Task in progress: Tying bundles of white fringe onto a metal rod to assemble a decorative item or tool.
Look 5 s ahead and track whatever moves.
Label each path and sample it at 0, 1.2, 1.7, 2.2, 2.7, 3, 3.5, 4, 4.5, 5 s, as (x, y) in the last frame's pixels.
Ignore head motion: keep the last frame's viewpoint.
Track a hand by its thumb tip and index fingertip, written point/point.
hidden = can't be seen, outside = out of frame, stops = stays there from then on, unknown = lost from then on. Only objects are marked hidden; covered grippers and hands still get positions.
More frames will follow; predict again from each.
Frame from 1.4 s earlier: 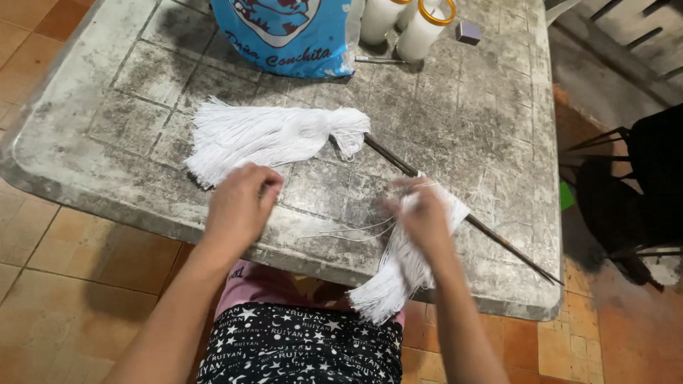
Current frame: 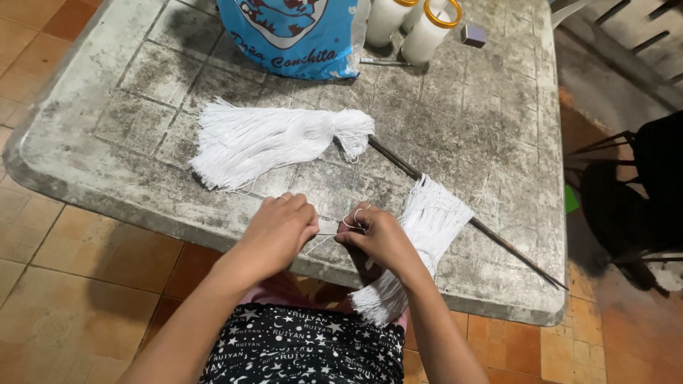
white string strands: (333, 224) (399, 203) (366, 214) (380, 239) (396, 225) (397, 222) (396, 219) (379, 223) (371, 219) (367, 213)
left hand: (312, 236)/(306, 233) (319, 208)/(322, 212) (347, 225)/(346, 230) (387, 240)/(392, 227) (401, 253)/(388, 241) (389, 223)/(383, 226) (389, 225)/(391, 225) (375, 214)/(374, 218) (365, 205)/(350, 192) (356, 197)/(348, 183)
right hand: (338, 245)/(342, 235) (474, 197)/(478, 203) (364, 216)/(370, 210) (403, 240)/(406, 231) (396, 217)/(399, 216) (389, 226)/(409, 216) (394, 224)/(417, 217) (382, 225)/(375, 227) (383, 224)/(381, 226) (418, 216)/(411, 224)

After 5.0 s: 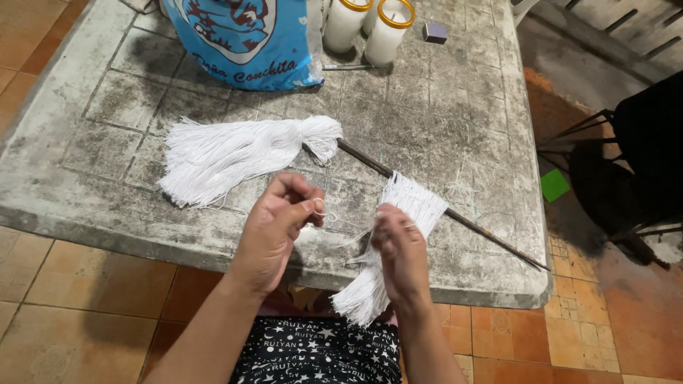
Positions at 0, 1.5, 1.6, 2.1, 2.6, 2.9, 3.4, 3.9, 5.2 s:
white string strands: (333, 219) (357, 224) (359, 227) (371, 235) (371, 235) (377, 233) (372, 232) (374, 231) (360, 226)
left hand: (313, 204)/(305, 191) (359, 237)/(356, 243) (354, 238)/(351, 244) (337, 249)/(345, 221) (377, 260)/(367, 244) (349, 240)/(349, 245) (363, 248)/(358, 240) (364, 250)/(353, 246) (350, 244)/(350, 229)
right hand: (388, 217)/(381, 225) (361, 229)/(358, 224) (356, 231)/(359, 226) (385, 222)/(385, 220) (384, 223)/(380, 222) (388, 221)/(386, 220) (386, 222)/(383, 217) (387, 224)/(384, 221) (361, 223)/(362, 219)

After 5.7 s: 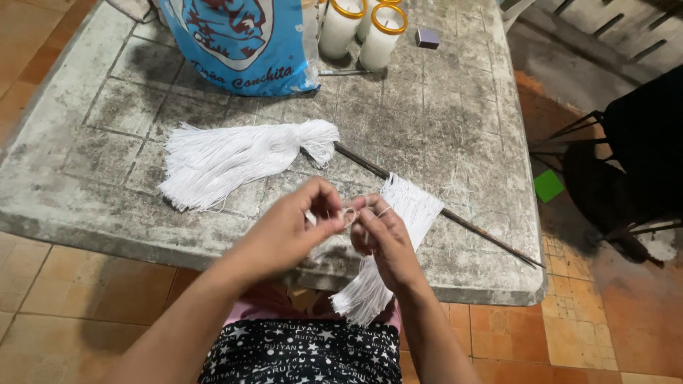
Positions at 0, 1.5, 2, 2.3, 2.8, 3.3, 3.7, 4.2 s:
white string strands: (350, 215) (362, 218) (347, 205) (350, 207) (331, 221) (336, 220) (331, 217) (338, 233)
left hand: (342, 228)/(339, 218) (352, 236)/(349, 241) (346, 226)/(350, 237) (300, 224)/(295, 257) (306, 145)/(307, 145) (306, 143)/(310, 149) (304, 142)/(310, 149) (299, 141)/(304, 145)
right hand: (365, 212)/(355, 209) (379, 183)/(346, 166) (347, 186)/(332, 164) (423, 136)/(413, 133) (317, 169)/(324, 167) (319, 169)/(324, 164) (331, 172)/(331, 172) (324, 171)/(331, 164)

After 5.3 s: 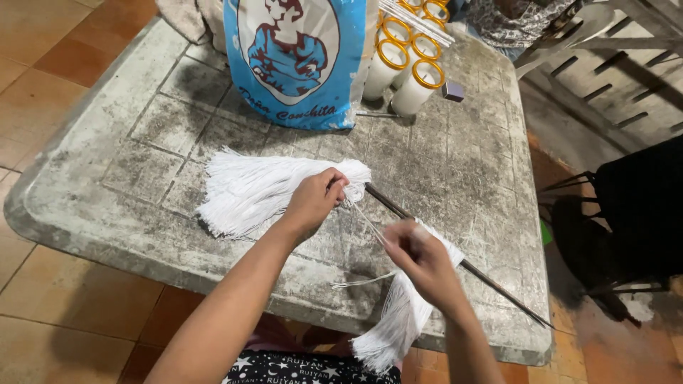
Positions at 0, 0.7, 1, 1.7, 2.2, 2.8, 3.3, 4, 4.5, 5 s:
white string strands: (370, 226) (382, 236) (369, 256) (309, 257) (301, 266) (379, 233) (356, 251) (374, 285) (400, 269) (400, 265)
left hand: (342, 183)/(347, 185) (335, 241)/(346, 224) (305, 232)/(310, 224) (292, 261)/(285, 261) (297, 269)/(289, 270) (298, 235)/(306, 242) (355, 255)/(355, 253) (387, 275)/(394, 265) (405, 283)/(394, 268) (398, 273)/(401, 261)
right hand: (385, 251)/(382, 244) (440, 233)/(441, 237) (439, 248)/(454, 246) (311, 264)/(318, 258) (302, 283)/(304, 261) (438, 225)/(448, 234) (347, 258)/(351, 248) (396, 283)/(399, 272) (395, 267)/(401, 260) (396, 269)/(391, 272)

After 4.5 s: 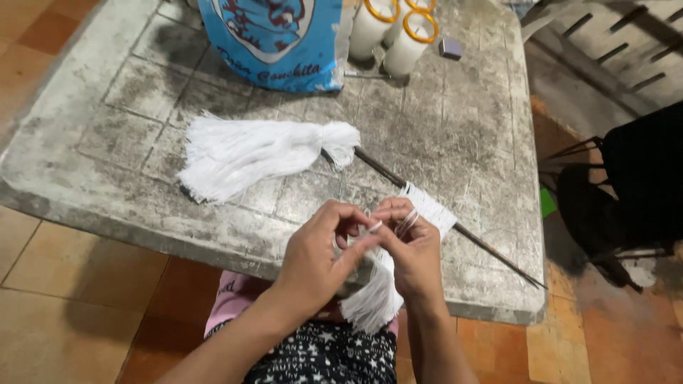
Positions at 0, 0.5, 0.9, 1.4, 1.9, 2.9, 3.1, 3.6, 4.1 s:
white string strands: (374, 227) (375, 224) (371, 221) (356, 228) (357, 224) (367, 211) (364, 213) (342, 171) (381, 177)
left hand: (377, 240)/(367, 226) (369, 230)/(373, 218) (365, 230)/(368, 229) (343, 213)/(337, 204) (335, 207)/(332, 195) (351, 225)/(355, 237) (333, 234)/(337, 247) (322, 144)/(326, 142) (307, 143)/(318, 141)
right hand: (370, 226)/(376, 219) (373, 229)/(369, 233) (377, 222)/(371, 231) (363, 235)/(359, 235) (368, 230)/(363, 224) (391, 183)/(356, 168) (395, 173)/(368, 156) (324, 170)/(336, 162) (349, 195)/(354, 188)

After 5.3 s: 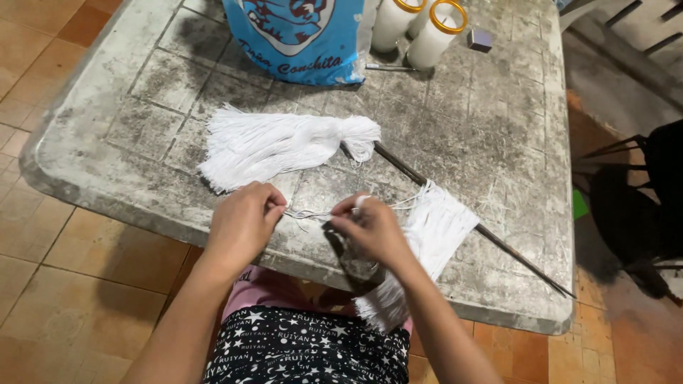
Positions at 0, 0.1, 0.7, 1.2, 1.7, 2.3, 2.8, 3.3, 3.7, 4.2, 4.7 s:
white string strands: (315, 214) (306, 214) (319, 214) (441, 170) (407, 200) (393, 227) (375, 223) (365, 229) (363, 227) (354, 230) (337, 225)
left hand: (282, 215)/(280, 212) (272, 217)/(269, 212) (284, 215)/(287, 211) (335, 164)/(351, 165) (317, 149)/(333, 141) (323, 153)/(328, 148) (332, 184)/(335, 181) (334, 206)/(327, 204) (299, 210)/(297, 203) (333, 209)/(325, 208) (317, 219)/(308, 216)
right hand: (327, 228)/(332, 218) (315, 233)/(318, 222) (324, 219)/(326, 213) (550, 174)/(564, 164) (469, 206)/(467, 197) (387, 248)/(388, 247) (397, 218)/(407, 204) (379, 245)/(388, 237) (384, 231)/(389, 224) (357, 215)/(358, 206) (342, 236)/(340, 229)

